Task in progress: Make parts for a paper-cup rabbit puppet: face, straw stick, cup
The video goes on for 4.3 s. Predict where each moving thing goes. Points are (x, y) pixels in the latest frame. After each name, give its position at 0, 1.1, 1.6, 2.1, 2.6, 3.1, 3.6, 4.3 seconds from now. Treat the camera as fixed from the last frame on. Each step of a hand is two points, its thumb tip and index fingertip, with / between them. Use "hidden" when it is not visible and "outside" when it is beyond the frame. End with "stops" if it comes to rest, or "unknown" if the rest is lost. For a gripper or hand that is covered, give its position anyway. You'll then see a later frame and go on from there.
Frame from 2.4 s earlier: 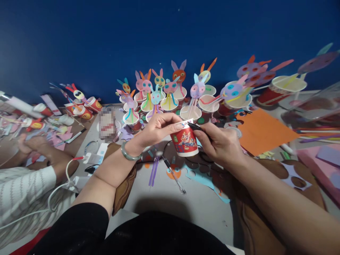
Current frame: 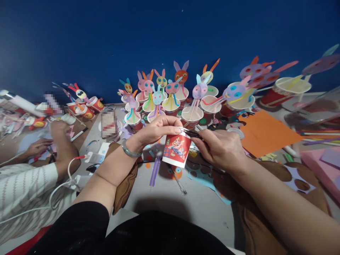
red printed paper cup: (177, 148) (189, 125) (193, 117) (196, 119) (201, 121) (197, 112) (184, 101) (186, 100)
purple-handled snips: (193, 135) (208, 128) (216, 123) (225, 116) (227, 113) (213, 127) (199, 141) (200, 139)
left hand: (185, 130)/(177, 135) (184, 116)/(184, 116) (183, 122)/(180, 120) (187, 128)/(183, 124) (194, 130)/(194, 126) (191, 123)/(190, 126) (183, 116)/(185, 116) (186, 120)/(187, 116)
right hand: (191, 138)/(200, 144) (187, 135)/(194, 130) (194, 125)/(201, 119) (203, 122)/(210, 114) (212, 117)/(215, 109) unknown

